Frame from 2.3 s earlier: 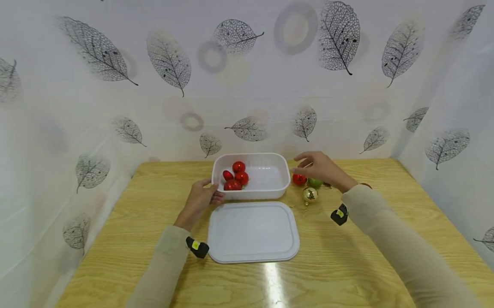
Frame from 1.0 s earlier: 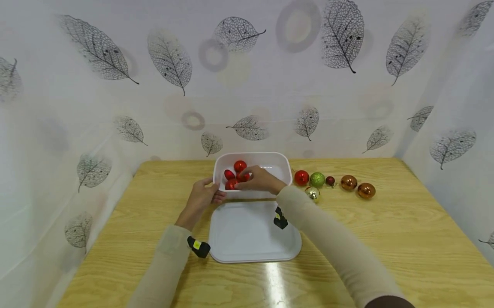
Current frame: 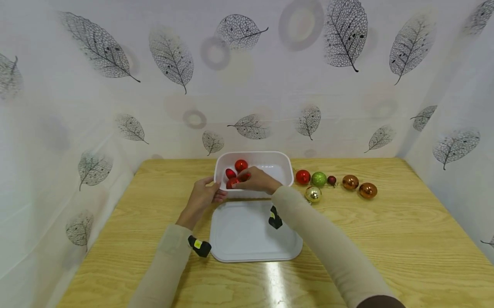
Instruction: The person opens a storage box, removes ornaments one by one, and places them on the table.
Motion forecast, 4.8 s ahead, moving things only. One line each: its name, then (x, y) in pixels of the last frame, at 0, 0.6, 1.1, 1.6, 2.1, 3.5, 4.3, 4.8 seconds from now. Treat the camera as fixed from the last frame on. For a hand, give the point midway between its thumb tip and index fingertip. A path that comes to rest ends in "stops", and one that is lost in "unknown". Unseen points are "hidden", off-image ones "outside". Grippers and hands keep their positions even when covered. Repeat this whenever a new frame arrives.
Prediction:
large red ribbed ornament: (234, 184) (241, 180) (252, 170) (276, 161) (303, 161) (333, 188) (332, 193) (333, 192)
right hand: (233, 184) (239, 177) (252, 167) (277, 157) (304, 156) (334, 185) (335, 189) (337, 184)

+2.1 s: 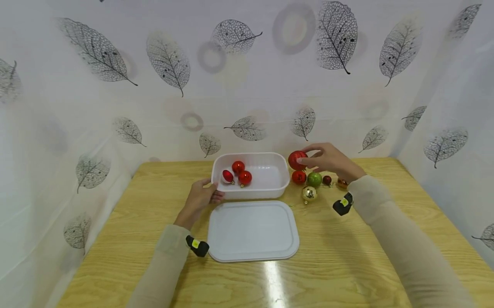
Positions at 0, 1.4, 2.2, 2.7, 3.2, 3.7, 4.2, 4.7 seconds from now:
large red ribbed ornament: (298, 161) (328, 187) stops
right hand: (299, 156) (329, 184) (330, 188) (331, 184) (325, 171) (297, 166) (268, 173) (253, 177)

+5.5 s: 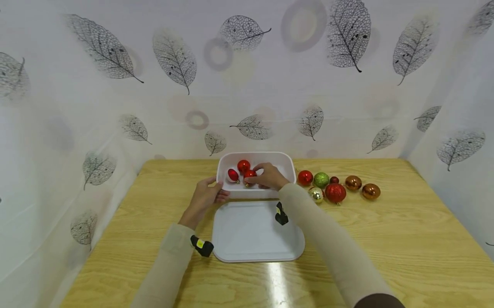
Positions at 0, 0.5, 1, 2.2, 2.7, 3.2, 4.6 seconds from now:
shiny red ball ornament: (250, 176) (251, 176) (257, 170) (297, 159) (323, 162) (347, 173) (355, 200)
right hand: (249, 176) (249, 176) (255, 170) (297, 157) (323, 160) (348, 170) (357, 197)

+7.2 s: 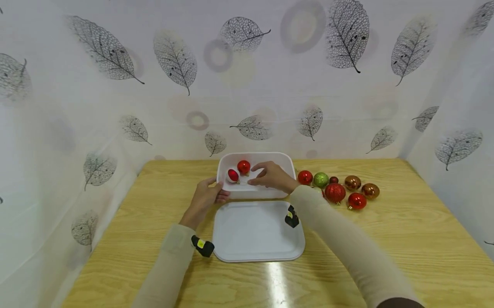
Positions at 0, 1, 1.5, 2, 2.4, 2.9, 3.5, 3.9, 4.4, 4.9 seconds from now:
red and white ornament: (232, 175) (233, 174) (233, 175) (238, 170) (246, 167) (267, 158) (295, 157) (309, 162) (322, 179) (329, 191)
right hand: (250, 177) (231, 174) (230, 176) (235, 170) (245, 166) (266, 157) (294, 156) (308, 160) (322, 178) (327, 189)

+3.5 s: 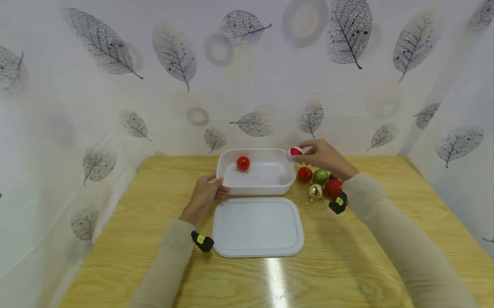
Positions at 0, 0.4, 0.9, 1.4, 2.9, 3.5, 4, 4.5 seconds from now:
red and white ornament: (295, 154) (309, 159) (322, 176) (329, 188) (326, 208) stops
right hand: (294, 153) (308, 157) (322, 175) (327, 186) (325, 208) (323, 189) (293, 175) (269, 171)

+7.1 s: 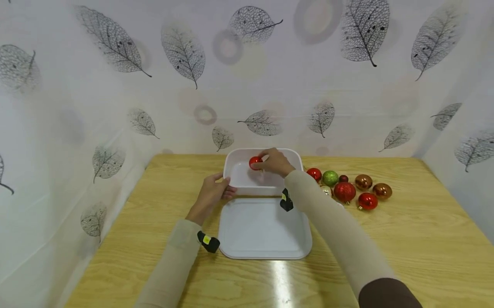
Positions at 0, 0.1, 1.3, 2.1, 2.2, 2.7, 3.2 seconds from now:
shiny red ball ornament: (255, 163) (257, 162) (292, 151) (341, 167) (347, 171) (360, 192) (358, 207)
right hand: (254, 162) (255, 162) (290, 150) (341, 165) (346, 168) (359, 189) (356, 206)

